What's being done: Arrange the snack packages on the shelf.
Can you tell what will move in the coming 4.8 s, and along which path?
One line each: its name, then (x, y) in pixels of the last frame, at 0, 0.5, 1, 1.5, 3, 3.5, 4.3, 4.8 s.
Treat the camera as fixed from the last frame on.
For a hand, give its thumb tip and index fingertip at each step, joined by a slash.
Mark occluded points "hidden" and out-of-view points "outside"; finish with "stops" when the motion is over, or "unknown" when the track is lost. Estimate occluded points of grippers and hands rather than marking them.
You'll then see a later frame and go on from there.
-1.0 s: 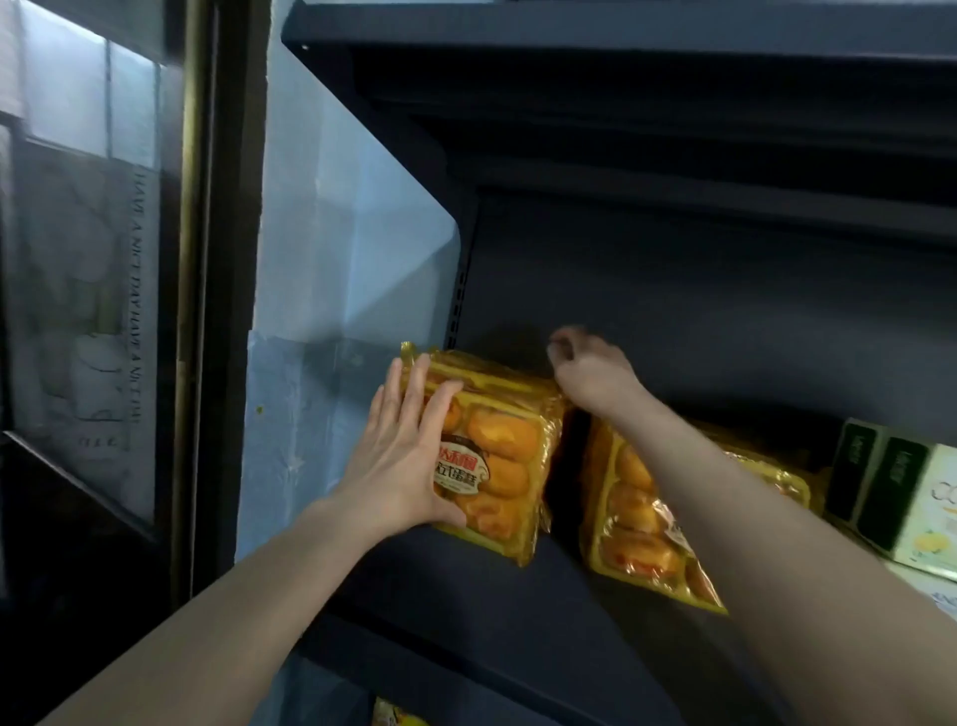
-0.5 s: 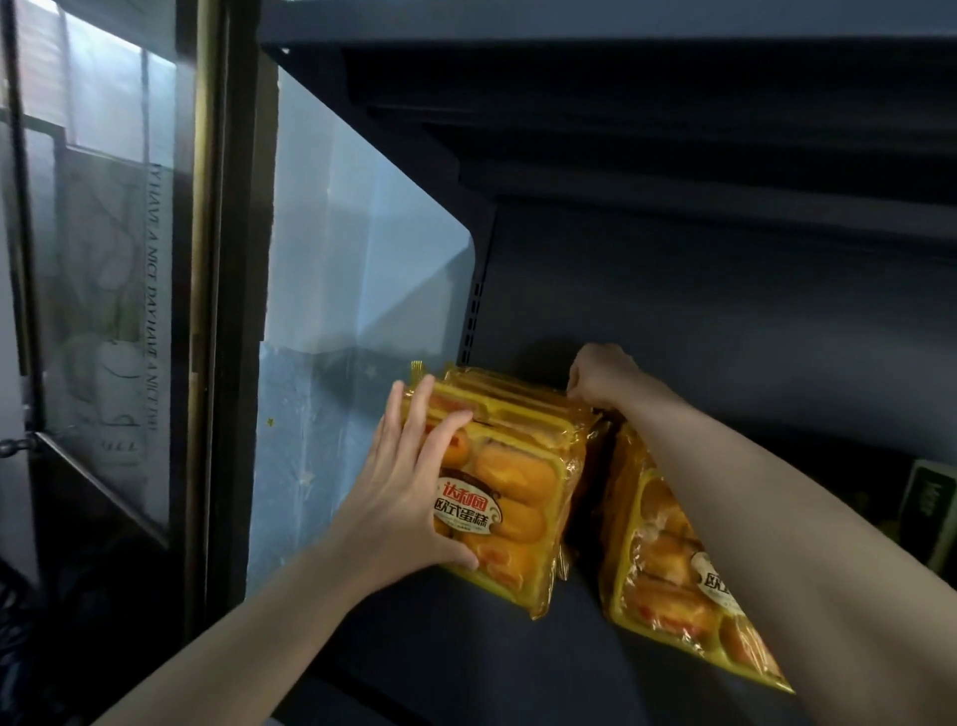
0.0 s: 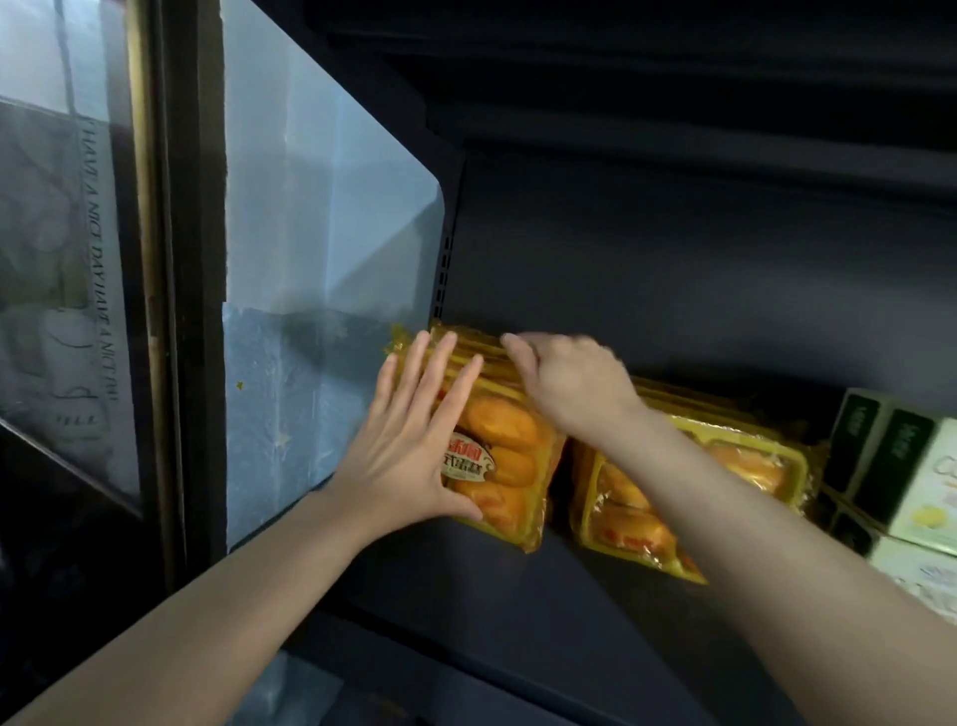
left hand: (491, 517)/(468, 355) (479, 527)/(495, 364) (478, 525)/(500, 374) (500, 478)/(438, 320) (590, 384)/(605, 371) (583, 385)/(593, 369) (656, 542)/(730, 447) (642, 523)/(705, 438)
right hand: (508, 331)/(508, 346) (620, 467)/(655, 395) (607, 520)/(628, 422) (565, 479)/(610, 377) (871, 466)/(825, 450) (859, 506)/(816, 455) (822, 591)/(809, 571) (734, 535)/(722, 443)

